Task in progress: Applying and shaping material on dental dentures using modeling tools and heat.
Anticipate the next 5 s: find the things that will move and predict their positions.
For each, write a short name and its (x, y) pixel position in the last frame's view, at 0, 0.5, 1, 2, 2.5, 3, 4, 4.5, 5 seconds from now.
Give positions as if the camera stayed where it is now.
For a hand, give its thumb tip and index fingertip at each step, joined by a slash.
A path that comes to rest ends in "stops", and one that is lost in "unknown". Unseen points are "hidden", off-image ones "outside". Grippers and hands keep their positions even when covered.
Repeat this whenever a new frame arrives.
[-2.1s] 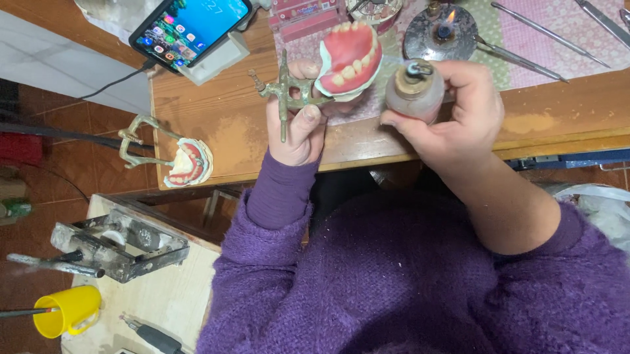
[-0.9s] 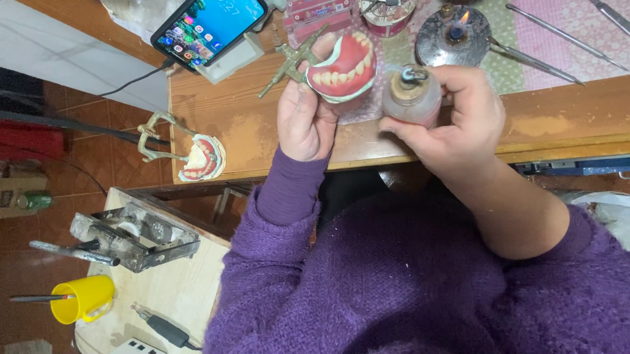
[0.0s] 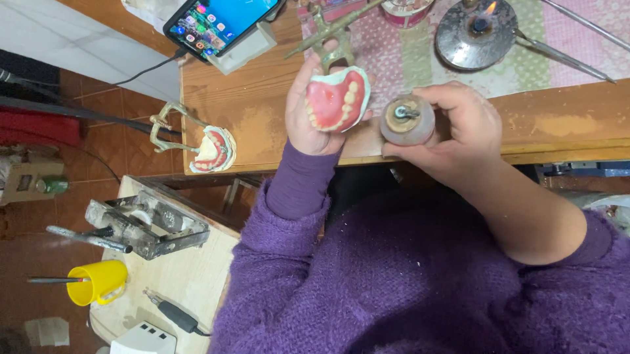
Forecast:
upper wax denture on brass articulator arm: (336, 92) (340, 88) (340, 95) (333, 101) (329, 68) (334, 56) (338, 54) (357, 67) (382, 80)
plastic squeeze-bottle alcohol torch: (408, 120) (396, 123) (404, 119) (398, 124) (423, 105) (404, 94) (474, 80) hidden hidden
left hand: (314, 73)/(325, 45) (324, 76)/(329, 43) (319, 78)/(330, 46) (321, 73)/(329, 49) (323, 74)/(308, 32) (305, 73)/(311, 47) (308, 73)/(313, 37) (337, 89)/(332, 51) (366, 107)/(355, 71)
right hand: (384, 143)/(419, 98) (370, 142)/(404, 102) (379, 141)/(414, 98) (377, 147)/(408, 103) (388, 133)/(441, 82) (370, 123)/(424, 72) (428, 105)/(507, 52) unknown

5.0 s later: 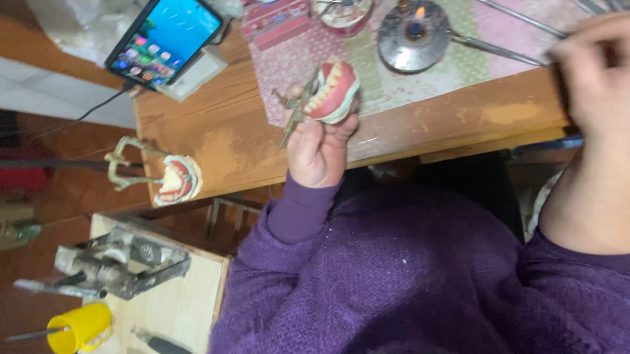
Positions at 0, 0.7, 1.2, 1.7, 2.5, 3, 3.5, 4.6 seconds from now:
upper wax denture on brass articulator arm: (328, 92) (336, 91) (340, 92) stops
double-ended metal wax spatula: (498, 50) (518, 26) hidden hidden (502, 35) (445, 106) (445, 113) (490, 18)
left hand: (317, 121)/(301, 87) (325, 122)/(303, 90) (329, 125)/(307, 97) (328, 124)/(306, 96) (329, 124)/(305, 97) (330, 125)/(307, 96) (332, 127)/(308, 96) (330, 130)/(305, 101)
right hand: (532, 54)/(551, 50) (483, 27)/(489, 17) outside unknown

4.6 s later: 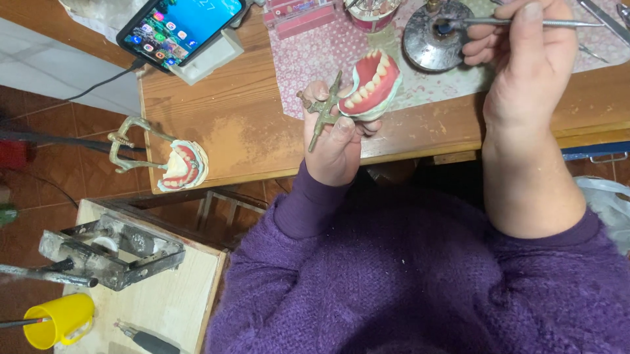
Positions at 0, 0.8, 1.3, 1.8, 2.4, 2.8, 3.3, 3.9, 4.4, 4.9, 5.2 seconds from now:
upper wax denture on brass articulator arm: (365, 88) (364, 73) (367, 71) (367, 70) (370, 70) (375, 67) stops
double-ended metal wax spatula: (527, 23) (531, 20) (537, 20) (541, 19) (492, 115) (472, 119) (525, 94) (483, 114) (452, 120) (533, 44) (462, 129)
left hand: (349, 125)/(325, 93) (360, 120)/(323, 86) (366, 118)/(326, 97) stops
right hand: (533, 8)/(509, 9) (540, 4)/(523, 2) (544, 4)/(530, 0) (545, 4)/(529, 2) (490, 125)/(464, 102) (458, 126)/(444, 105) (517, 84)/(498, 71) (481, 127)/(459, 97) (438, 131)/(433, 109) (532, 36)/(508, 29) (450, 138)/(439, 117)

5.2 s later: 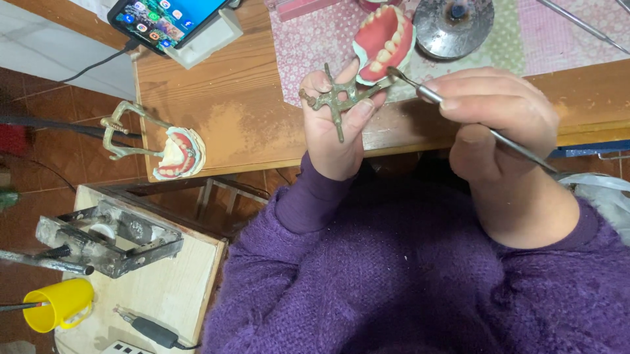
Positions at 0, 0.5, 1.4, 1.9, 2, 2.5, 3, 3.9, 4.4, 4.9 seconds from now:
upper wax denture on brass articulator arm: (380, 49) (382, 47) (370, 89) (340, 142) (341, 147) (337, 129) (333, 110) (340, 88) (344, 97) (347, 91)
double-ended metal wax spatula: (474, 122) (455, 122) (568, 11) hidden hidden hidden (518, 45) hidden hidden (462, 143)
left hand: (372, 112)/(331, 87) (373, 109)/(333, 85) (345, 98)/(334, 44) (326, 102)/(349, 84) (328, 100)/(353, 86) (320, 86)/(348, 65) (314, 84)/(339, 71) (328, 93)/(330, 67) (329, 94)/(339, 79) (334, 98)/(338, 70)
right hand: (461, 132)/(449, 109) (431, 132)/(427, 111) outside (569, 1)/(529, 7) (566, 10)/(531, 8) (567, 17)/(528, 13) (565, 22)/(533, 35) outside unknown

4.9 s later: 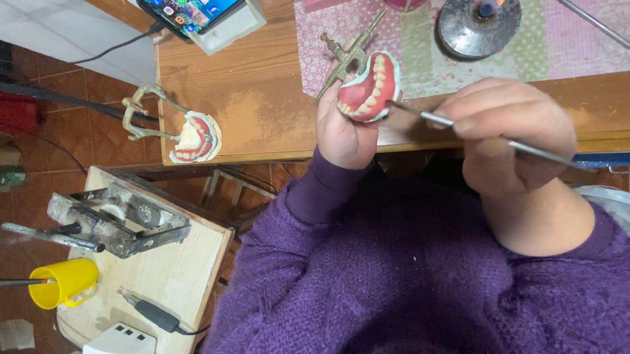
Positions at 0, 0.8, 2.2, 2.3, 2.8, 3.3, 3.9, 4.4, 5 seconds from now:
double-ended metal wax spatula: (487, 136) (480, 144) (573, 25) (578, 18) (606, 28) (556, 69) (491, 125) (471, 140) (476, 135)
left hand: (353, 90)/(359, 62) (354, 89)/(364, 67) (354, 91)/(351, 55) (355, 92)/(351, 55) (356, 91)/(365, 67) (352, 89)/(362, 70) (349, 86)/(363, 69) (355, 88)/(368, 68) (352, 86)/(369, 71)
right hand: (478, 142)/(469, 127) (460, 146)/(452, 133) (588, 11)/(563, 10) (593, 1)/(565, 1) (588, 1)/(549, 8) outside/(567, 7) (489, 136)/(473, 116) (451, 145)/(443, 132) (454, 140)/(450, 126)

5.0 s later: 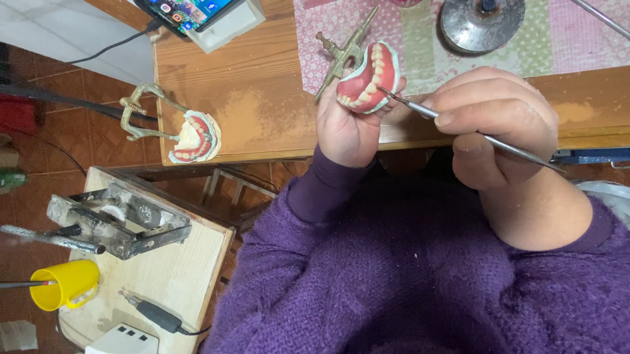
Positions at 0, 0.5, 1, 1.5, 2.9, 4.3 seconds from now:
upper wax denture on brass articulator arm: (366, 76) (365, 77) (359, 80) (355, 79) (272, 69) (397, 87)
double-ended metal wax spatula: (472, 131) (475, 134) outside outside (567, 50) (567, 50)
left hand: (349, 83)/(365, 68) (349, 84)/(363, 67) (352, 88)/(361, 65) (347, 86)/(356, 64) (269, 77)/(274, 54) (366, 115)/(338, 67)
right hand: (450, 137)/(445, 122) (458, 139)/(448, 126) outside (619, 30)/outside (414, 136)/(451, 70) (473, 120)/(503, 80)

